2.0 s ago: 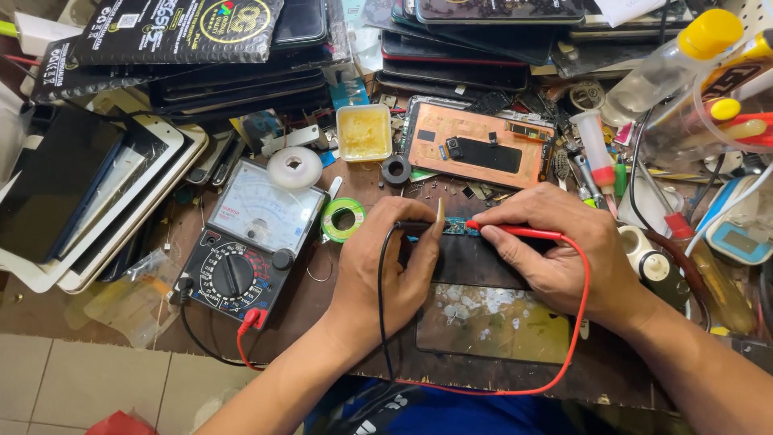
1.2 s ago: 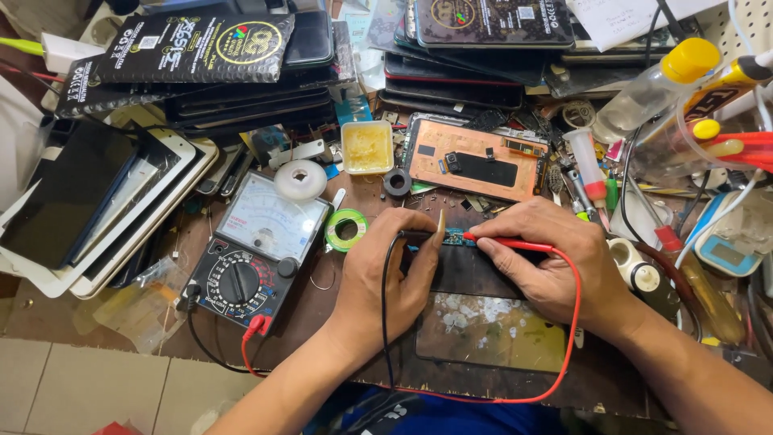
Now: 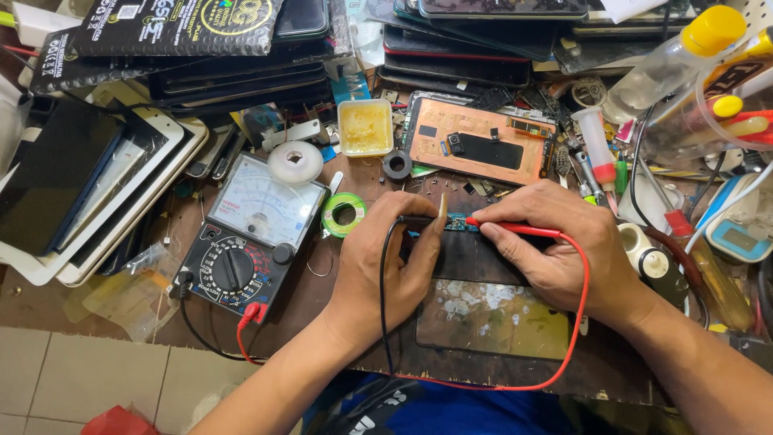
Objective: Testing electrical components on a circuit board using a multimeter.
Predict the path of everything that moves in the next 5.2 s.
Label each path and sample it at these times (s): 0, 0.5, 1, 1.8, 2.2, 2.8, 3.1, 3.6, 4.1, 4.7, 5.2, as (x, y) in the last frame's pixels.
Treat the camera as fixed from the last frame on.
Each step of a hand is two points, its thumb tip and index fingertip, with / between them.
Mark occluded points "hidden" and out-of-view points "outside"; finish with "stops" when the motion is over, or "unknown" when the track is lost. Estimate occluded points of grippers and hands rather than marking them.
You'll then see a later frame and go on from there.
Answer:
red multimeter probe: (516, 227) (514, 228) (513, 230) (512, 229) (511, 229) (511, 230) (512, 230) (552, 228) (564, 246) (577, 242) (578, 243)
black multimeter probe: (418, 220) (414, 218) (414, 218) (416, 218) (415, 218) (416, 217) (415, 218) (418, 228) (438, 245) (446, 243) (455, 245)
left hand: (435, 218)/(434, 219) (428, 217)/(428, 218) (428, 216)/(428, 218) (430, 216)/(430, 217) (430, 215)/(430, 218) (431, 216)/(430, 219) (431, 215)/(431, 218) (436, 224)/(433, 224) (459, 239)/(459, 235) (465, 240)/(474, 233) (479, 243)/(481, 235)
right hand: (485, 226)/(477, 220) (484, 227)/(476, 219) (482, 230)/(474, 221) (483, 232)/(473, 221) (482, 232)/(473, 221) (483, 232)/(473, 222) (484, 231)/(474, 221) (516, 220)/(509, 216) (534, 236)/(526, 231) (547, 228)/(534, 221) (553, 226)/(538, 227)

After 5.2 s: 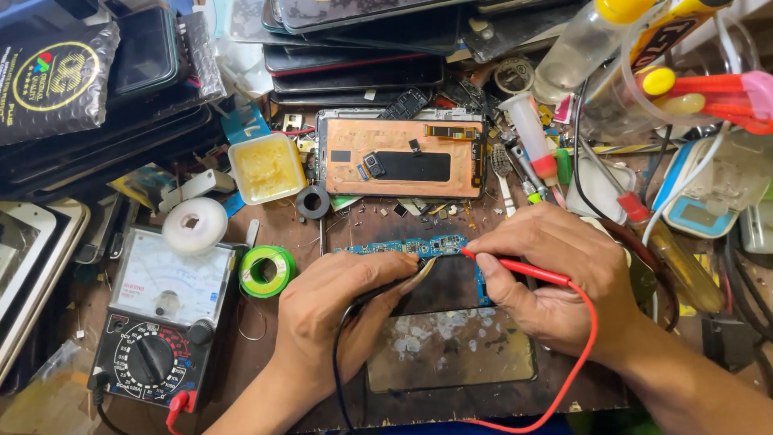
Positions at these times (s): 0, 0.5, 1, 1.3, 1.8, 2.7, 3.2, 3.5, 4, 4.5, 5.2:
red multimeter probe: (517, 266) (526, 267) (526, 264) (515, 268) (505, 271) stops
black multimeter probe: (384, 290) (392, 292) (388, 286) (374, 282) (379, 280) (379, 278) stops
right hand: (487, 250)/(473, 252) (492, 247)/(479, 250) (493, 245)/(477, 246) (481, 254)/(466, 250) (472, 259)/(457, 252) stops

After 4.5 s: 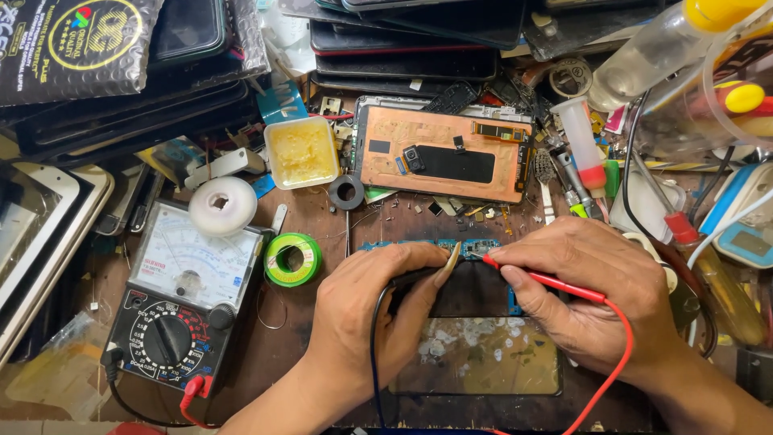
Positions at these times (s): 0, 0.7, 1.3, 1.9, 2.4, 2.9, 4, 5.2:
red multimeter probe: (545, 279) (544, 281) (546, 279) (544, 277) (545, 279) (544, 278) (545, 278) (569, 276)
right hand: (510, 270)/(496, 259) (508, 270)/(495, 261) (509, 267)/(495, 260) (508, 268)/(495, 259) (508, 267)/(495, 261) (507, 267)/(495, 260) (507, 267)/(495, 259) (533, 254)/(519, 256)

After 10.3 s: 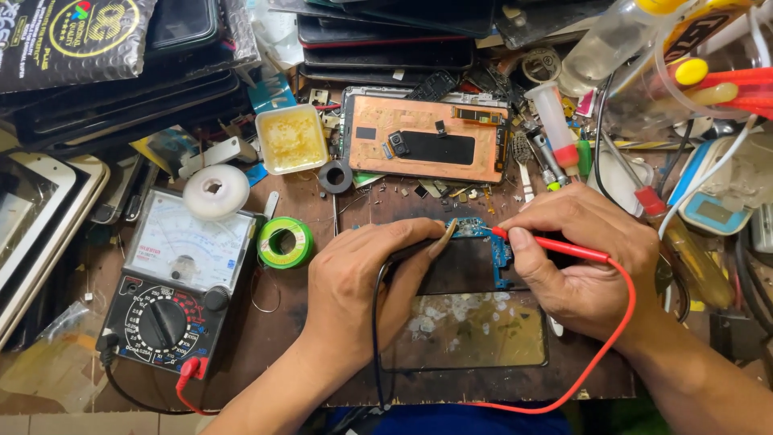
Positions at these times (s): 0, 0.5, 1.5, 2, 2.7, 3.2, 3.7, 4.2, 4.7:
black multimeter probe: (412, 251) (412, 251) (411, 252) (411, 251) (407, 250) (387, 240) (379, 239) stops
left hand: (439, 241)/(439, 236) (439, 242)/(439, 236) (440, 243)/(438, 237) (439, 243)/(439, 237) (434, 244)/(439, 235) (409, 235)/(411, 236) (400, 233)/(401, 236) stops

